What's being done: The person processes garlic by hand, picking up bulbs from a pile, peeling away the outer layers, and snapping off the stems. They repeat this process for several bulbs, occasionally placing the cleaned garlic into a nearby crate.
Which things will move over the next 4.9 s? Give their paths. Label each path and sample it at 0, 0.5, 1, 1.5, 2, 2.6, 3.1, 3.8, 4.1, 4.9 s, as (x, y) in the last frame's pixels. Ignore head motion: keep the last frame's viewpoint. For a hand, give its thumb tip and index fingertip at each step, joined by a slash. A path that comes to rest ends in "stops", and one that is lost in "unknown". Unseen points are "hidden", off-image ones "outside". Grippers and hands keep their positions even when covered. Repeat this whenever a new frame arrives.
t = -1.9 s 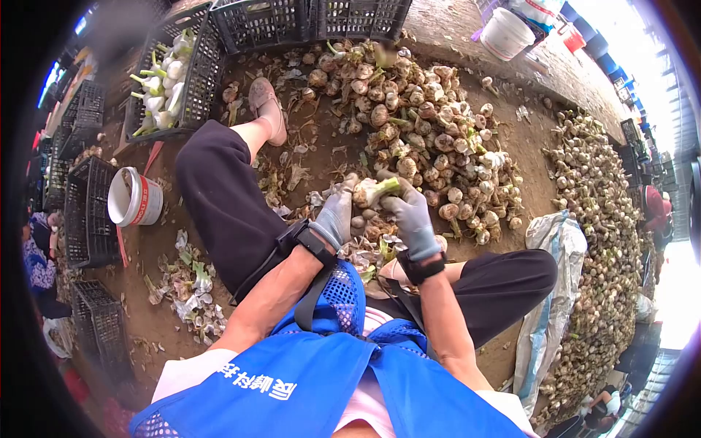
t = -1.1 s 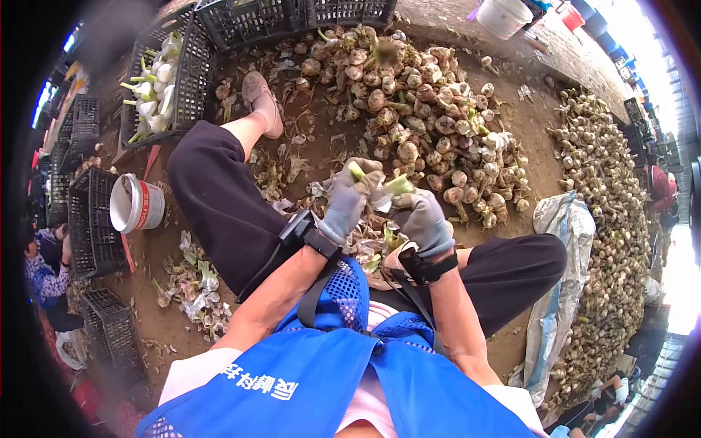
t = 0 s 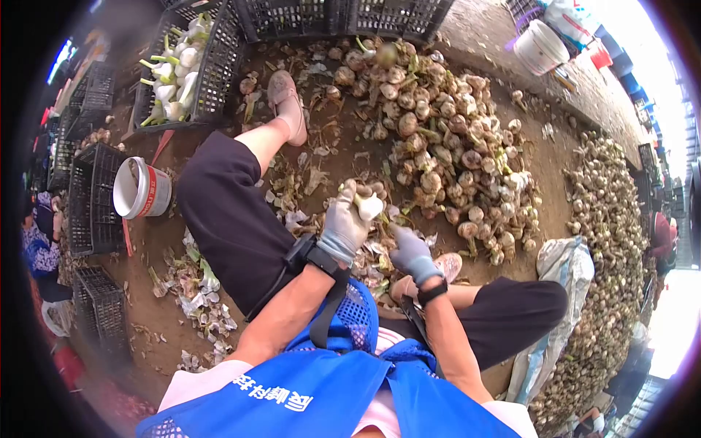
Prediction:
garlic bulb with thick green stem: (369, 206) (365, 202) (354, 19) hidden hidden hidden hidden hidden hidden hidden
garlic bulb with short pale stem: hidden hidden hidden hidden (391, 196) (413, 215) (418, 214) (401, 218) (398, 213) (399, 220)
left hand: (349, 183)/(365, 190) (347, 180)/(359, 190) (351, 186)/(353, 182) (388, 206)/(396, 209) (381, 189)/(397, 184) (418, 216)/(419, 203) (420, 216)/(420, 201) (392, 204)/(405, 205) (387, 193)/(398, 209) (414, 213)/(414, 211)
right hand: (394, 242)/(392, 221) (387, 252)/(388, 246) (364, 63)/(361, 47) (482, 169)/(484, 159) (397, 202)/(399, 187) (433, 210)/(427, 205) (438, 212)/(433, 202) (417, 219)/(413, 212) (418, 225)/(412, 215) (422, 237)/(416, 231)

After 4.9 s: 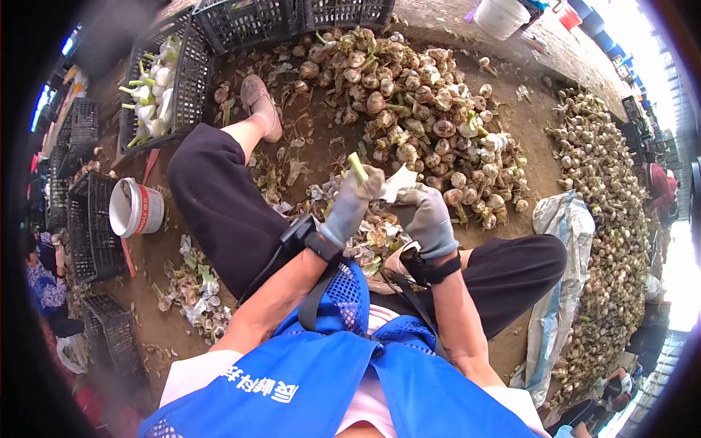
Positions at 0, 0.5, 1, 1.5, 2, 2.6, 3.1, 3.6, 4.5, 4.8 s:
garlic bulb with short pale stem: (369, 185) (373, 189) (364, 180) (363, 183) (368, 184) (351, 184) hidden hidden hidden hidden
garlic bulb with long green stem: hidden hidden hidden hidden hidden hidden hidden (359, 184) (378, 173) (377, 176)
left hand: (381, 175)/(382, 175) (359, 167)/(371, 171) (345, 158)/(363, 151) (362, 161)/(366, 163) (375, 170)/(376, 168) (345, 169)/(355, 169) (321, 171)/(325, 172) (340, 178)/(339, 173) (380, 175)/(382, 161) (372, 172)/(385, 170)
right hand: (395, 198)/(388, 194) (385, 207)/(389, 209) (396, 184)/(391, 177) (384, 175)/(378, 180) (376, 194)/(373, 194) (366, 210)/(367, 179) (341, 35)/(331, 36) (365, 173)/(360, 182) (402, 169)/(394, 167) (403, 175)/(393, 171)

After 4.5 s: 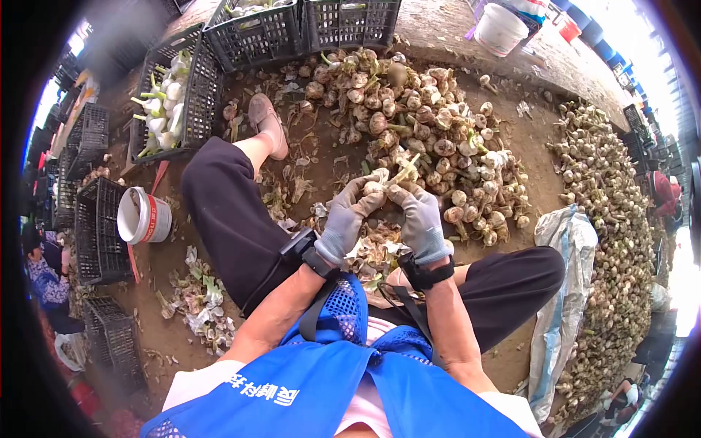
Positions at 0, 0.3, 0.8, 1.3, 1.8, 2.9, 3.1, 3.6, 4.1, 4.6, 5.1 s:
garlic bulb with long green stem: (376, 191) (375, 194) (374, 199) (364, 188) (368, 195) (366, 202) (369, 200) (373, 198) (369, 200) (375, 205) (375, 201)
left hand: (378, 193)/(380, 179) (370, 190)/(383, 188) (365, 192)/(375, 201) (346, 175)/(371, 175) (365, 186)/(376, 178) (358, 187)/(375, 196) (358, 186)/(380, 194) (375, 193)/(375, 181) (368, 191)/(375, 186) (362, 192)/(376, 190) (363, 189)/(380, 186)
right hand: (399, 187)/(392, 186) (399, 192)/(390, 189) (392, 193)/(384, 195) (404, 191)/(392, 181) (387, 198)/(382, 191) (393, 207)/(381, 196) (401, 208)/(390, 197) (386, 203)/(386, 188) (387, 204)/(389, 195) (402, 203)/(394, 198) (410, 205)/(408, 205)

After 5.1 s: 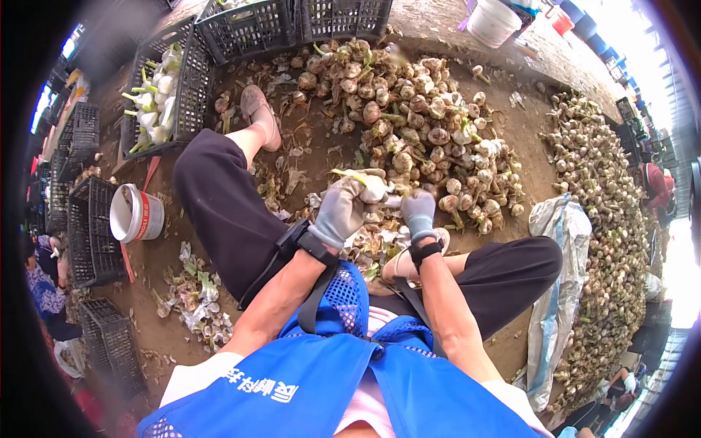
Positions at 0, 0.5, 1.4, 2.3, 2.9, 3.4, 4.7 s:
garlic bulb with long green stem: (372, 188) (364, 192) (361, 192) (371, 194) (355, 182) (356, 190) (362, 196)
left hand: (360, 176)/(377, 174) (351, 168)/(370, 175) (353, 174)/(358, 178) (351, 166)/(379, 182) (345, 165)/(359, 164) (351, 172)/(361, 170) (374, 186)/(376, 181)
right hand: (407, 193)/(404, 193) (382, 181)/(377, 183) (383, 190)/(377, 188) (386, 204)/(383, 200) (386, 214)/(382, 209) (377, 191)/(373, 190) (382, 186)/(369, 181)

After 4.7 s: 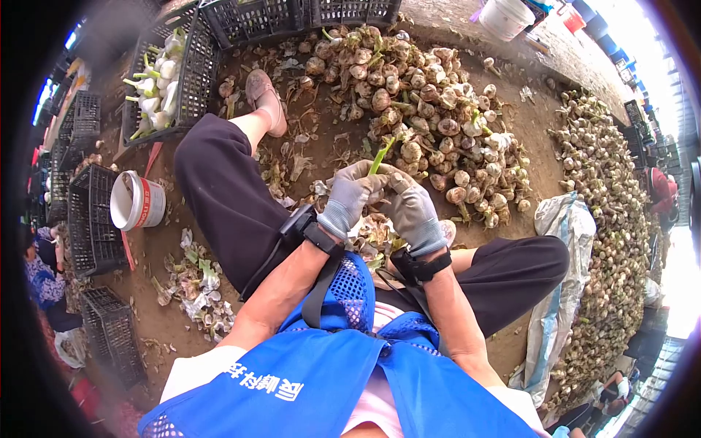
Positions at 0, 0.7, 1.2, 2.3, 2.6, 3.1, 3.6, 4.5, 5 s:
garlic bulb with long green stem: (372, 186) (365, 172) (371, 180) (378, 176) (366, 171) (367, 186) (372, 180) (370, 185) (365, 173)
left hand: (384, 176)/(387, 171) (350, 148)/(368, 157) (370, 157)/(381, 160) (369, 160)/(382, 160) (350, 149)/(363, 153) (365, 160)/(372, 168) (361, 146)/(376, 160) (355, 145)/(367, 169) (336, 157)/(349, 159)
right hand: (393, 176)/(379, 171) (404, 183)/(400, 178) (383, 182)/(384, 181) (389, 188)/(387, 182) (382, 209)/(372, 199) (380, 201)/(385, 192) (392, 180)/(380, 186) (382, 195)/(375, 195) (389, 187)/(394, 169)

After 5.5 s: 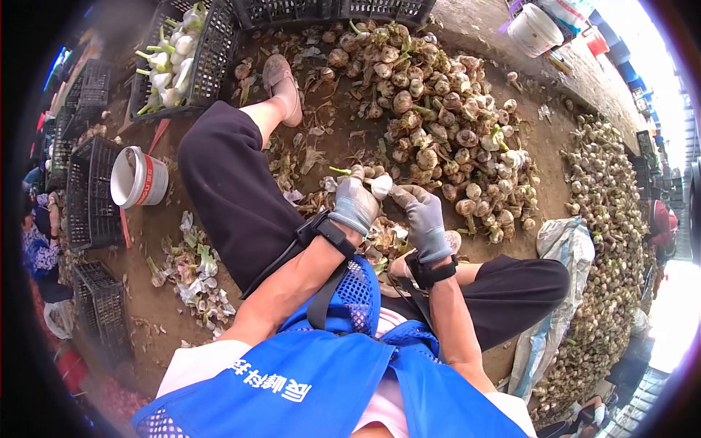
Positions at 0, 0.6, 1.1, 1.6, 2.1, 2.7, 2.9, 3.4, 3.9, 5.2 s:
garlic bulb with long green stem: (380, 186) (374, 192) outside hidden hidden hidden hidden hidden hidden hidden
brown-skinned garlic bulb with stem: hidden hidden hidden (460, 174) (408, 180) (406, 181) (408, 184) (407, 182) (411, 183) (408, 192)
left hand: (357, 165)/(366, 169) (368, 172)/(372, 174) (360, 173)/(365, 170) (376, 170)/(386, 180) (392, 178)/(391, 173) (409, 183)/(403, 173) (410, 183)/(405, 176) (411, 184)/(409, 166) (416, 183)/(413, 167) (412, 179)/(411, 178)
right hand: (397, 190)/(392, 189) (375, 203)/(377, 182) (367, 13)/(354, 3) (452, 171)/(455, 169) (427, 178)/(421, 172) (429, 178)/(422, 175) (437, 184)/(425, 178) (435, 182)/(426, 177) (433, 189)/(427, 178) (420, 202)/(412, 198)

